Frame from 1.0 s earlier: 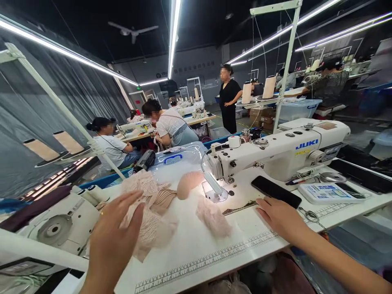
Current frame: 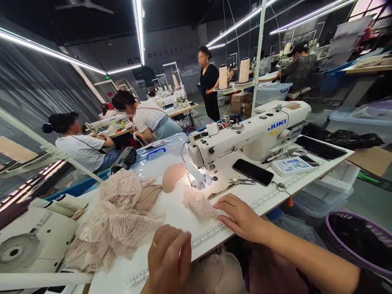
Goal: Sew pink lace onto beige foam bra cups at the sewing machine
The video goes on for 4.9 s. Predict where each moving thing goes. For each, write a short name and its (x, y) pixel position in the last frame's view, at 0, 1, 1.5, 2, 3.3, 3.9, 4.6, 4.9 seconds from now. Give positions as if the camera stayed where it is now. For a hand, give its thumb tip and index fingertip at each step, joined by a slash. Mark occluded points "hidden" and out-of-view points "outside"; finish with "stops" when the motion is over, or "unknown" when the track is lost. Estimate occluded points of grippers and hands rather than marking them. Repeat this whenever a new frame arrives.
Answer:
pink lace piece: (200, 203) (204, 212) (204, 221) (201, 224) (194, 224) (202, 222) (171, 204) (172, 205)
beige foam bra cup: hidden hidden hidden hidden (181, 201) (190, 215) (202, 193) (204, 193)
left hand: (182, 230)/(187, 224) (206, 243)/(207, 239) (195, 204)/(196, 204) (193, 200)/(192, 213) (173, 193)/(170, 194) (192, 208)/(185, 211) (199, 193)/(198, 200) (201, 192)/(204, 194)
right hand: (219, 216)/(212, 206) (204, 199)/(201, 202) (204, 205)/(201, 199) (204, 200)/(204, 205) (203, 196)/(202, 195) (202, 198)/(202, 200) (210, 187)/(209, 194) (214, 187)/(211, 192)

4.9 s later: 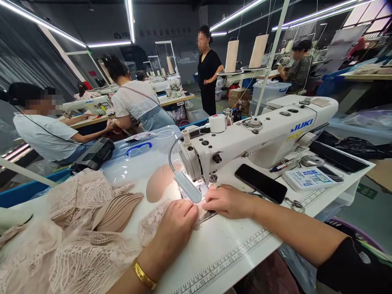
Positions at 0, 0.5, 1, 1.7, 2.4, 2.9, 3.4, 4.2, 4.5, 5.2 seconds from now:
pink lace piece: (154, 224) (155, 224) (155, 214) (153, 211) (153, 212) (143, 221) (150, 238) (165, 281) (169, 279) (176, 269)
beige foam bra cup: (199, 212) (203, 209) (201, 210) (198, 210) (198, 211) (190, 213) (193, 232) (201, 286) (205, 280) (212, 272)
left hand: (194, 212)/(198, 214) (199, 211)/(203, 211) (197, 205)/(202, 202) (192, 200)/(199, 200) (190, 199)/(195, 204) (181, 218)/(193, 212) unknown
right hand: (212, 204)/(207, 210) (211, 202)/(209, 208) (213, 199)/(209, 205) (215, 199)/(210, 205) (214, 199)/(207, 203) (197, 213)/(194, 202) unknown

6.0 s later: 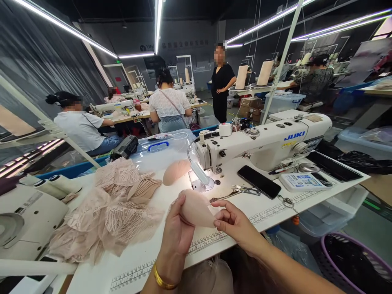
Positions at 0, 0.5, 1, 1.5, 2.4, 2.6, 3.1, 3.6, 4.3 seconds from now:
pink lace piece: (171, 210) (171, 208) (174, 210) (173, 213) (169, 215) (170, 215) (170, 218) (219, 225) (226, 214)
beige foam bra cup: (196, 208) (196, 207) (199, 211) (199, 215) (197, 217) (196, 217) (201, 220) (209, 217) (209, 194)
left hand: (184, 195)/(184, 192) (184, 194)/(184, 191) (189, 196)/(187, 195) (189, 198)/(187, 197) (184, 199)/(181, 198) (184, 199)/(182, 198) (189, 206)/(190, 200) (218, 234)/(212, 247) (206, 214)/(212, 217)
right hand: (214, 221)/(212, 207) (213, 217)/(212, 210) (212, 222)/(210, 207) (213, 227)/(210, 208) (215, 234)/(209, 211) (212, 227)/(209, 210) (214, 233)/(210, 212) (216, 216)/(210, 227) (218, 190)/(215, 196)

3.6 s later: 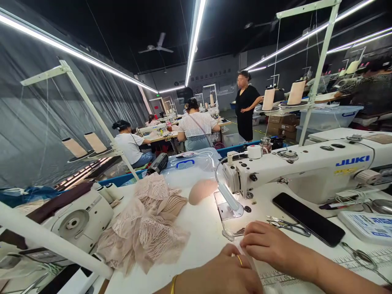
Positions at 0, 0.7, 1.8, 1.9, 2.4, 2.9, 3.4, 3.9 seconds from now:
pink lace piece: (254, 261) (262, 250) (263, 248) (262, 246) (250, 233) (246, 230) (244, 220) (238, 216)
beige foam bra cup: (241, 247) (239, 219) (242, 220) (242, 219) (238, 217) stops
left hand: (254, 273)/(247, 291) (236, 244)/(244, 250) (242, 242)/(248, 248) (241, 240)/(245, 245) (229, 223)/(231, 229) (224, 222)/(231, 226) (224, 217)/(232, 219) (225, 219)/(231, 220)
right hand: (250, 249)/(243, 261) (250, 216)/(247, 224) (253, 213)/(249, 219) (253, 212)/(250, 219) (252, 214)/(254, 223) (254, 216)/(255, 224) (253, 208)/(249, 211) (252, 212)/(244, 210)

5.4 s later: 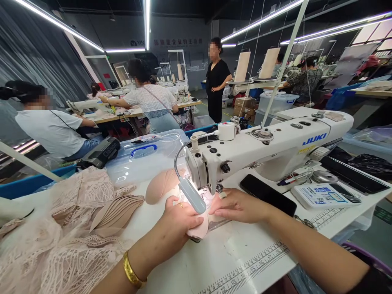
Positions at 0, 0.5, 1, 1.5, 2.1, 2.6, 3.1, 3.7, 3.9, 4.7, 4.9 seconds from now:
pink lace piece: (187, 204) (186, 199) (187, 200) (182, 196) (181, 197) (182, 197) (177, 198) (177, 194) (179, 189) (170, 205) (170, 205)
beige foam bra cup: (200, 221) (203, 218) (203, 216) (203, 215) (203, 214) (204, 214) (200, 207) (203, 206) (201, 203) (180, 194) (180, 194)
pink lace piece: hidden hidden hidden hidden hidden hidden hidden hidden hidden (116, 291) (126, 276)
left hand: (187, 226)/(193, 232) (186, 221)/(194, 224) (187, 217)/(198, 219) (189, 217)/(202, 216) (188, 220)/(201, 218) unknown
right hand: (217, 213)/(213, 220) (214, 207)/(211, 209) (213, 204)/(209, 206) (218, 198)/(216, 203) (218, 199)/(216, 203) (217, 201)/(216, 204) (218, 216)/(216, 223) (219, 209)/(216, 216) (218, 206)/(214, 212) unknown

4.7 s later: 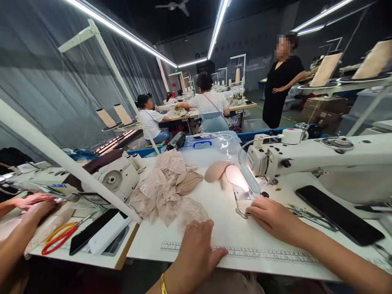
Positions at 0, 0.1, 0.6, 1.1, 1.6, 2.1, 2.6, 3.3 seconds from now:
pink lace piece: (192, 213) (198, 208) (223, 236) (235, 235) (226, 230) (228, 228) (229, 236) (247, 234)
beige foam bra cup: hidden hidden hidden hidden hidden hidden (227, 208) (233, 213)
left hand: (215, 242)/(212, 224) (217, 233)/(212, 232) (209, 212)/(207, 218) (230, 205)/(231, 206) (212, 195)/(206, 196) (185, 169)/(183, 173) (222, 195)/(221, 194) (234, 203)/(225, 202)

